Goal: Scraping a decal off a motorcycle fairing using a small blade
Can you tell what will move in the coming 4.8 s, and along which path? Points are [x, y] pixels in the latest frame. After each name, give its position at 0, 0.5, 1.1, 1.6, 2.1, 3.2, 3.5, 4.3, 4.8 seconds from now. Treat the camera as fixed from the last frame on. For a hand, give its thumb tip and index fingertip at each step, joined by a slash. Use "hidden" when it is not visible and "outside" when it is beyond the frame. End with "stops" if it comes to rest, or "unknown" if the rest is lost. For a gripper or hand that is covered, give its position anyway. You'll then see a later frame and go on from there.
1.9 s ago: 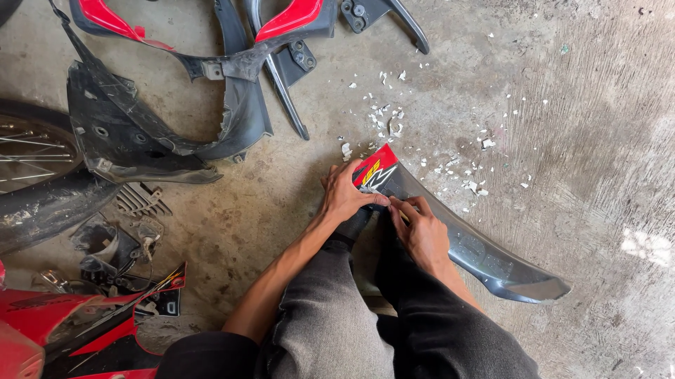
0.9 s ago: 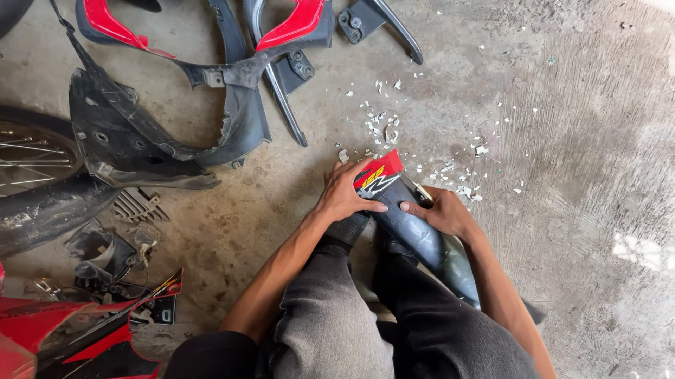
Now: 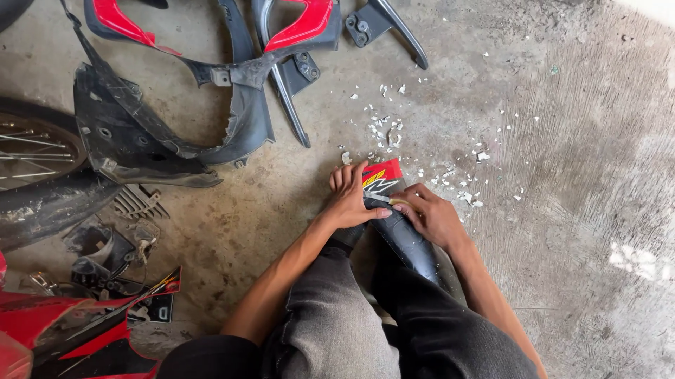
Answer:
dark grey fairing panel with red decal: [421, 254] [422, 254] [424, 254] [424, 253] [425, 258] [446, 253] [447, 254] [447, 252] [428, 254]
small yellow-handled blade: [391, 201] [393, 199] [392, 199] [392, 199] [393, 200] [387, 203] [388, 203] [388, 201] [413, 185]
left hand: [390, 215]/[365, 163] [387, 205]/[367, 164] [386, 200]/[366, 164] [386, 200]/[366, 162] [386, 200]/[365, 162] [387, 198]/[365, 162] [387, 198]/[365, 163] [388, 197]/[365, 162] [389, 210]/[364, 166]
right hand: [398, 207]/[392, 199] [396, 203]/[394, 201] [396, 203]/[391, 198] [393, 203]/[392, 201] [391, 206]/[391, 204] [386, 209]/[388, 206] [386, 209]/[388, 206] [386, 207]/[389, 205] [413, 187]/[414, 181]

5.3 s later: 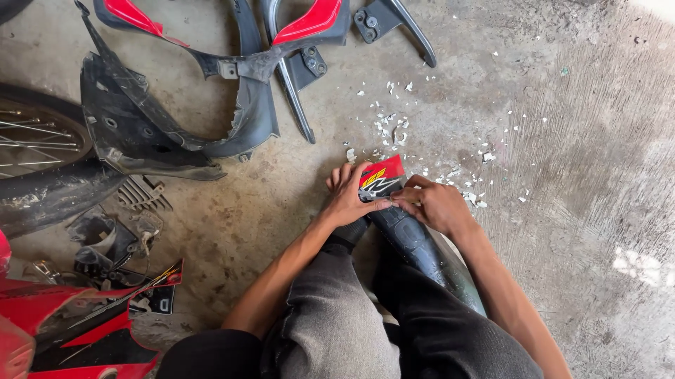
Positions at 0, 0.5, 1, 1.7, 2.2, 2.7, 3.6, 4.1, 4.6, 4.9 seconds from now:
dark grey fairing panel with red decal: [431, 253] [430, 253] [430, 254] [431, 254] [429, 256] [428, 262] [457, 256] [433, 251] [424, 249] [432, 252]
small yellow-handled blade: [395, 199] [402, 188] [411, 184] [398, 200] [398, 202] [397, 204] [396, 203] [397, 193] [412, 170] [428, 192]
left hand: [390, 204]/[370, 163] [389, 205]/[372, 157] [390, 207]/[374, 157] [388, 202]/[369, 165] [388, 201]/[368, 164] [387, 203]/[368, 164] [387, 202]/[367, 162] [386, 201]/[369, 163] [379, 190]/[370, 164] [363, 178]/[367, 161]
right hand: [397, 202]/[397, 201] [408, 192]/[406, 188] [413, 191]/[412, 184] [402, 204]/[400, 201] [399, 207]/[397, 203] [396, 209]/[396, 205] [394, 208]/[397, 205] [399, 198]/[398, 195] [417, 174]/[416, 175] [412, 207]/[420, 203]

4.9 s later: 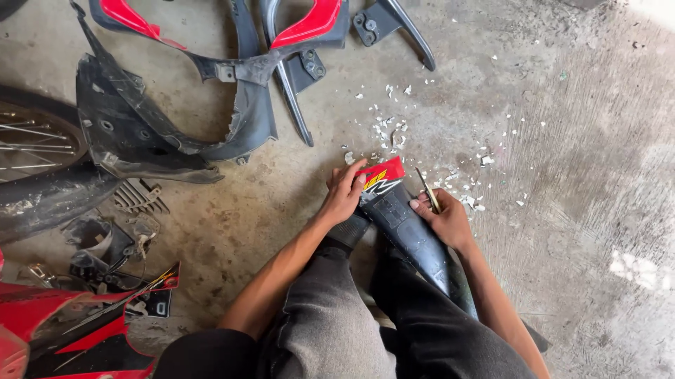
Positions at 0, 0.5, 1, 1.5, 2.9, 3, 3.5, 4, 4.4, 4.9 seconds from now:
dark grey fairing panel with red decal: [432, 252] [434, 240] [447, 243] [449, 242] [452, 231] stops
small yellow-handled blade: [428, 192] [429, 195] [415, 212] [403, 222] [392, 220] [392, 220] [393, 221] [389, 220] stops
left hand: [364, 177]/[367, 160] [391, 217]/[372, 171] [388, 220]/[371, 174] stops
right hand: [412, 206]/[421, 203] [426, 197]/[428, 198] [410, 218]/[409, 208] [402, 226]/[398, 220] [396, 228]/[391, 220] stops

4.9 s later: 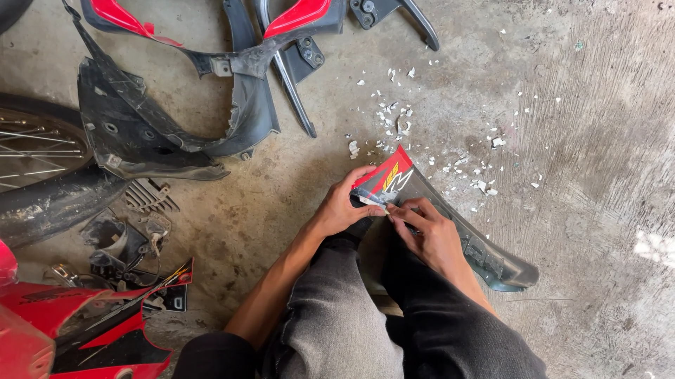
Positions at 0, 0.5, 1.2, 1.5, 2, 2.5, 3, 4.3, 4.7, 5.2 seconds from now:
right hand: [395, 220]/[391, 216] [394, 221]/[391, 217] [393, 221]/[390, 218] [394, 219]/[391, 216] [394, 218]/[391, 216] [399, 216]/[396, 213] [398, 216]/[396, 215] [403, 204]/[400, 203] stops

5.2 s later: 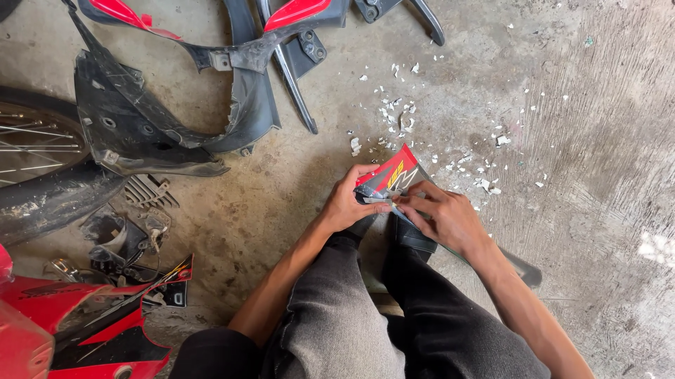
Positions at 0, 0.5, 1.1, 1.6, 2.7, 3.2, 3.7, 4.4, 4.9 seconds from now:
dark grey fairing panel with red decal: [448, 224] [461, 219] [462, 220] [462, 221] [457, 225] [456, 225] [457, 227] [465, 227] [464, 227]
right hand: [407, 208]/[401, 207] [400, 213]/[396, 210] [400, 214]/[398, 213] [399, 215]/[396, 213] [394, 215]/[394, 215] [393, 215]/[392, 215] [392, 215]/[392, 215] [399, 217]/[398, 214] [398, 220]/[397, 217]

